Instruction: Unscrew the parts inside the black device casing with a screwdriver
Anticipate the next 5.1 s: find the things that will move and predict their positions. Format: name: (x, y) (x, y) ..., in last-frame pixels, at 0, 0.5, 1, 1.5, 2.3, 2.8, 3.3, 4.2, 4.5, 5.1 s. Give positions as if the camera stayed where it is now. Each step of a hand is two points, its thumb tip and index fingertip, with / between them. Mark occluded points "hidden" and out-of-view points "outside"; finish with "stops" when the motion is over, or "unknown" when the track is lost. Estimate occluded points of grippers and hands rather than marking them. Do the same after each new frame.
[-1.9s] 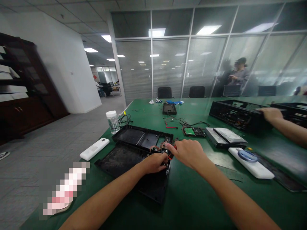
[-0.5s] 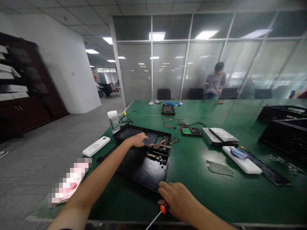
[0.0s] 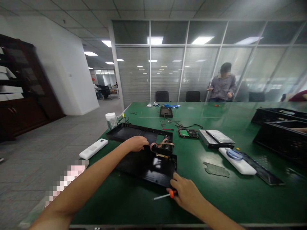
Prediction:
orange-handled screwdriver: (170, 194) (183, 156) (176, 154) (175, 156) (181, 153) (173, 151) (176, 151) (175, 151) (168, 147) (167, 146)
black casing tray with ribbon cable: (141, 135) (139, 161) (135, 163) stops
black casing cover with gold connector: (143, 165) (148, 138) stops
left hand: (143, 149)/(146, 147) (136, 179)/(138, 180) (137, 182)/(137, 176) (147, 153)/(147, 155) (162, 157)/(163, 156) (162, 159)/(164, 160) stops
right hand: (173, 190)/(173, 190) (172, 156)/(167, 149) (172, 155)/(170, 153) (171, 157)/(168, 155) (175, 152)/(175, 155) (175, 156)/(175, 152) (181, 145)/(182, 149) (177, 147)/(179, 150) (167, 144)/(171, 145) (165, 138)/(171, 142)

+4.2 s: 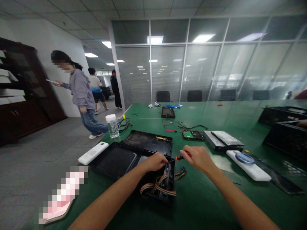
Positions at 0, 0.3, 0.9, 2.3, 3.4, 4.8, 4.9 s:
orange-handled screwdriver: (180, 157) (173, 153) (172, 152) (191, 159) (189, 170) hidden hidden
black casing tray with ribbon cable: (135, 167) (135, 167) (135, 167) (135, 167) (135, 167) (142, 140) (142, 139)
black casing cover with gold connector: (148, 142) (148, 142) (148, 142) (148, 142) (148, 142) (141, 167) (140, 170)
left hand: (166, 165)/(170, 166) (165, 164)/(168, 167) (165, 164)/(169, 166) (146, 160)/(148, 160) (151, 160)/(152, 161) (144, 189)/(145, 193) (143, 192)/(144, 196)
right hand: (183, 153)/(185, 155) (172, 149)/(176, 150) (170, 142)/(176, 147) (186, 152)/(184, 160) (179, 165)/(180, 172) unknown

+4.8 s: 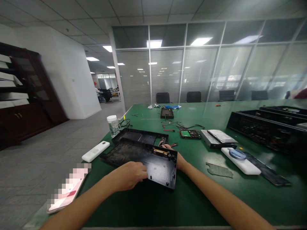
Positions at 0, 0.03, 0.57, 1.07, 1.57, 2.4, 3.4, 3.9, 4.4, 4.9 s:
orange-handled screwdriver: hidden hidden (180, 153) (181, 153) (181, 154) (183, 147) (175, 153) (174, 153) (163, 145) (162, 142)
black casing cover with gold connector: (140, 162) (139, 164) (132, 164) stops
left hand: (142, 180)/(142, 183) (141, 182)/(142, 185) (142, 181)/(144, 175) (159, 161)/(159, 161) (159, 161)/(157, 162) unknown

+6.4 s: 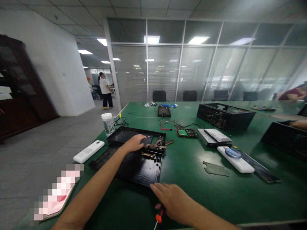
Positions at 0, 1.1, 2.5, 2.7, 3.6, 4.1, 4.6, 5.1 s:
orange-handled screwdriver: (158, 218) (187, 161) (173, 151) (177, 148) (181, 149) (177, 151) (169, 145) (167, 146)
black casing tray with ribbon cable: (137, 137) (134, 164) (132, 161) stops
black casing cover with gold connector: (129, 164) (145, 138) stops
left hand: (144, 145)/(147, 140) (136, 188)/(138, 187) (162, 154)/(164, 156) (163, 156)/(165, 157) stops
right hand: (160, 206)/(151, 187) (173, 153)/(170, 148) (169, 154)/(169, 156) (174, 150)/(173, 151) (187, 143)/(186, 145) (181, 147)/(180, 149) (172, 140)/(173, 142) (164, 139)/(170, 141)

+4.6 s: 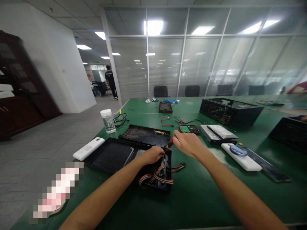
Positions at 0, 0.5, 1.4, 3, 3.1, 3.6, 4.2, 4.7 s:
orange-handled screwdriver: (170, 143) (168, 144) (168, 144) (171, 199) (168, 182) (172, 165) (176, 149) (177, 148)
black casing tray with ribbon cable: (131, 160) (131, 160) (131, 160) (146, 171) (145, 163) (138, 133) stops
black casing cover with gold connector: (146, 136) (146, 136) (146, 136) (142, 135) (140, 134) (134, 157) (132, 165) (130, 162)
left hand: (163, 156)/(166, 157) (163, 156)/(165, 157) (162, 156)/(164, 158) (149, 144)/(148, 142) (147, 145)/(146, 143) (135, 177)/(131, 176) (135, 183)/(134, 177) (163, 163)/(163, 161)
right hand: (173, 138)/(175, 140) (165, 137)/(172, 139) (166, 136)/(172, 140) (183, 202)/(178, 197) (175, 185)/(173, 181) (162, 153)/(156, 147) (179, 150)/(178, 149) (178, 150)/(179, 150)

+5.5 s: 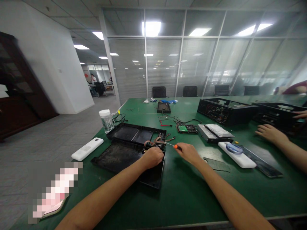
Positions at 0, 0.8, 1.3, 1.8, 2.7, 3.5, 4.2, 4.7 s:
orange-handled screwdriver: (176, 147) (183, 146) (177, 149) (169, 147) (165, 140) (181, 138) (162, 214) (170, 199)
black casing cover with gold connector: (129, 162) (129, 162) (129, 162) (129, 162) (129, 162) (129, 162) (131, 164) (143, 168)
left hand: (163, 159)/(161, 159) (161, 159)/(165, 153) (161, 159)/(166, 149) (161, 159)/(166, 148) (161, 159)/(164, 153) (161, 161)/(166, 155) (144, 141)/(149, 138) (141, 147)/(143, 145)
right hand: (176, 148)/(177, 149) (189, 136)/(188, 139) (181, 144)/(181, 146) (171, 142)/(174, 142) (162, 137)/(167, 139) (190, 131)/(185, 136) (162, 204)/(159, 194) (175, 194)/(174, 194)

